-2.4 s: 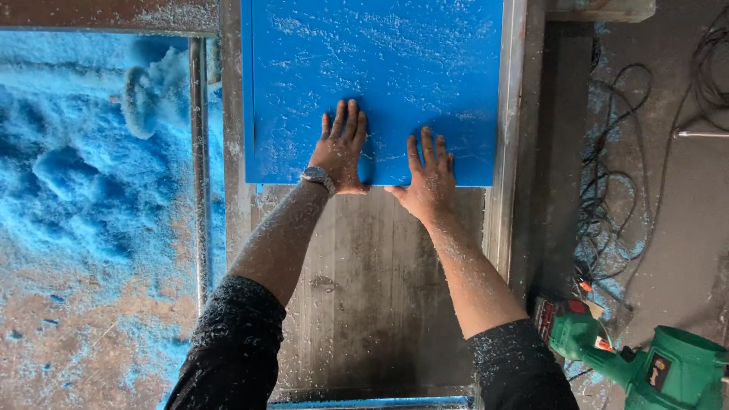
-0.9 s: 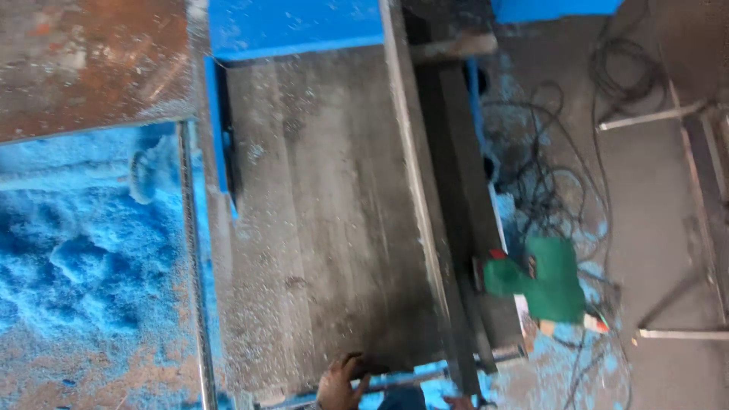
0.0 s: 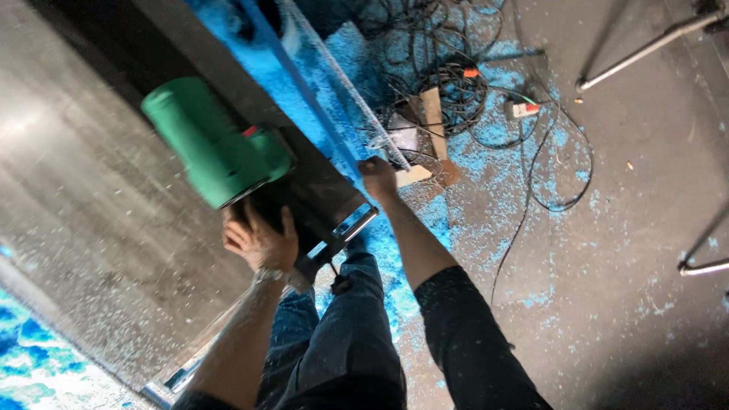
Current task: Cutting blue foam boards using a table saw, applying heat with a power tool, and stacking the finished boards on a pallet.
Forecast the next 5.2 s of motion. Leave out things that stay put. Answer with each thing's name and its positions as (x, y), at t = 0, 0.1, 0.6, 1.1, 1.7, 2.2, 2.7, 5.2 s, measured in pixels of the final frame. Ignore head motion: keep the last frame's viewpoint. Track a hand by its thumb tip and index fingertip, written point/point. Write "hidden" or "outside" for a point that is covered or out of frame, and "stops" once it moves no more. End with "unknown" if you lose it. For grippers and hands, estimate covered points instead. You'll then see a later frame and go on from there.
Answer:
green cordless heat gun: (214, 146) (214, 146) (214, 146) (279, 107) outside outside outside outside
long thin blue foam strip: (305, 97) (305, 83) (297, 85) outside hidden hidden hidden hidden
left hand: (289, 209)/(248, 201) (292, 212)/(251, 206) (317, 216)/(292, 228) (341, 186)/(306, 171) (299, 380)/(297, 377) outside outside outside
right hand: (358, 164)/(363, 171) (352, 162)/(357, 169) (355, 152)/(360, 154) (317, 123)/(312, 104) (236, 323)/(271, 317) (86, 334)/(106, 333) (84, 400)/(100, 397) outside

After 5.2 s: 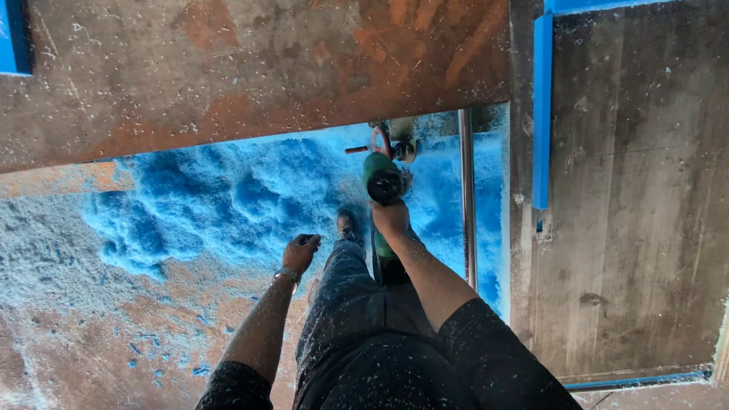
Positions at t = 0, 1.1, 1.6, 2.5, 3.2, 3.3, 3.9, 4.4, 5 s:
green cordless heat gun: (386, 205) (367, 163) (344, 151) (446, 254) (468, 391) (484, 374) (505, 401) (582, 231) (580, 276)
short blue foam strip: (542, 110) (542, 110) (542, 110) (542, 110) (542, 110) (542, 110) (542, 110) (542, 110) (545, 165)
left hand: (320, 236)/(316, 238) (295, 246)/(292, 249) (286, 254)/(286, 258) (387, 180)/(383, 178) (419, 209)/(413, 204) (421, 211)/(413, 205) (422, 207)/(417, 203) (442, 193)/(433, 191) (521, 153)/(498, 159)
right hand: (369, 197)/(375, 203) (346, 158)/(357, 167) (334, 136)/(339, 145) (435, 239)/(424, 256) (479, 365)/(468, 371) (492, 359)/(481, 365) (509, 389)/(504, 390) (577, 217)/(571, 230) (567, 260)/(565, 261)

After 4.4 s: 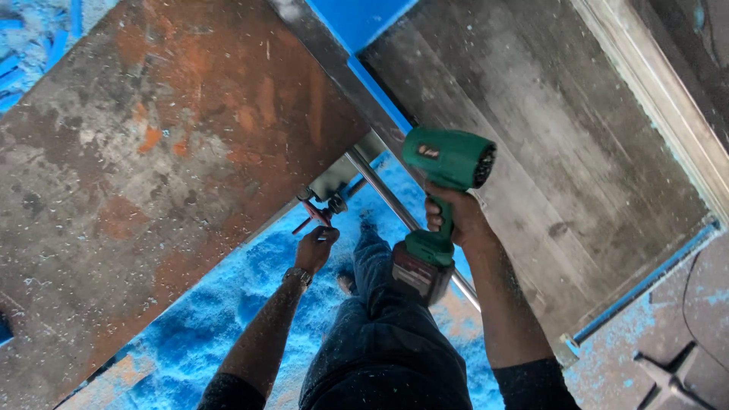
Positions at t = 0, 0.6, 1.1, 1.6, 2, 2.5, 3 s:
green cordless heat gun: (442, 191) (475, 229) (459, 1) (285, 100) (210, 281) (43, 399) (88, 376)
short blue foam strip: (382, 97) (372, 156) (215, 226) (198, 287) (161, 314) outside outside
left hand: (339, 228)/(336, 228) (367, 136)/(357, 155) (188, 259)/(197, 250) (191, 319)/(209, 312) (180, 301)/(194, 295) outside outside
right hand: (427, 184)/(434, 197) (453, 225)/(457, 221) outside (267, 101)/(282, 104) (200, 293)/(213, 283) outside/(48, 402) (91, 392)/(110, 377)

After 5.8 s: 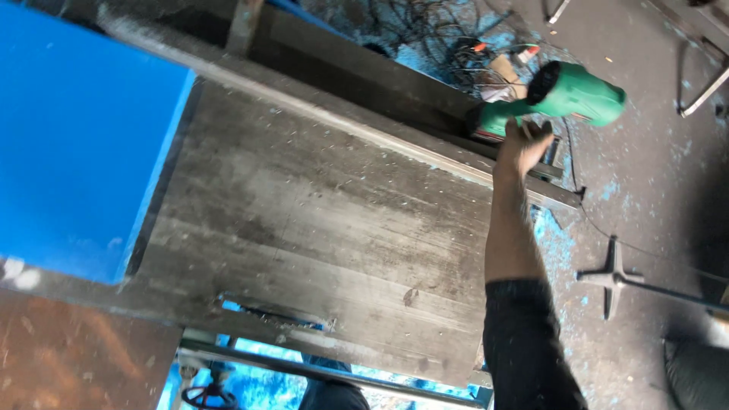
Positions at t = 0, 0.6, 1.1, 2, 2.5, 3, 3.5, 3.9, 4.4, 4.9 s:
blue rectangular foam board: (74, 148) (74, 148) (165, 187) (95, 348) outside outside outside outside outside outside
right hand: (512, 123)/(550, 125) (225, 326)/(234, 313) outside/(172, 366) outside outside outside outside outside outside outside

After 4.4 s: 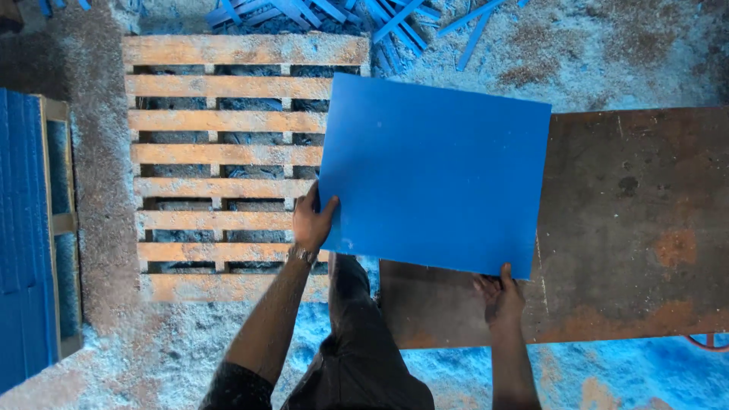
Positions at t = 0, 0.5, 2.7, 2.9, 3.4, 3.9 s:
blue rectangular foam board: (433, 177) (406, 185) (210, 93) (182, 97) (187, 155) (135, 186)
left hand: (336, 203)/(317, 188) (322, 163)/(315, 172) (115, 137)/(150, 150) (109, 141)/(134, 143) (145, 205)/(168, 199) (118, 209)/(138, 209)
right hand: (507, 264)/(496, 270) (501, 228)/(494, 239) (248, 2)/(259, 1) (170, 8)/(189, 3) (131, 100)/(147, 92) (91, 142)/(110, 137)

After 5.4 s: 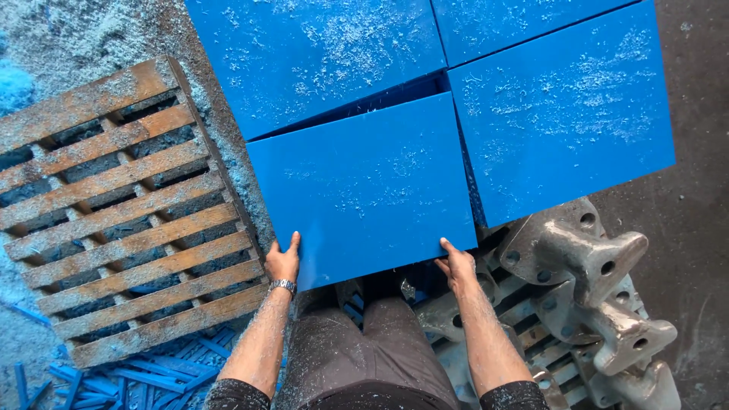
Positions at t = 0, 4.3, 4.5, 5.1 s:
left hand: (300, 233)/(288, 239) outside outside outside

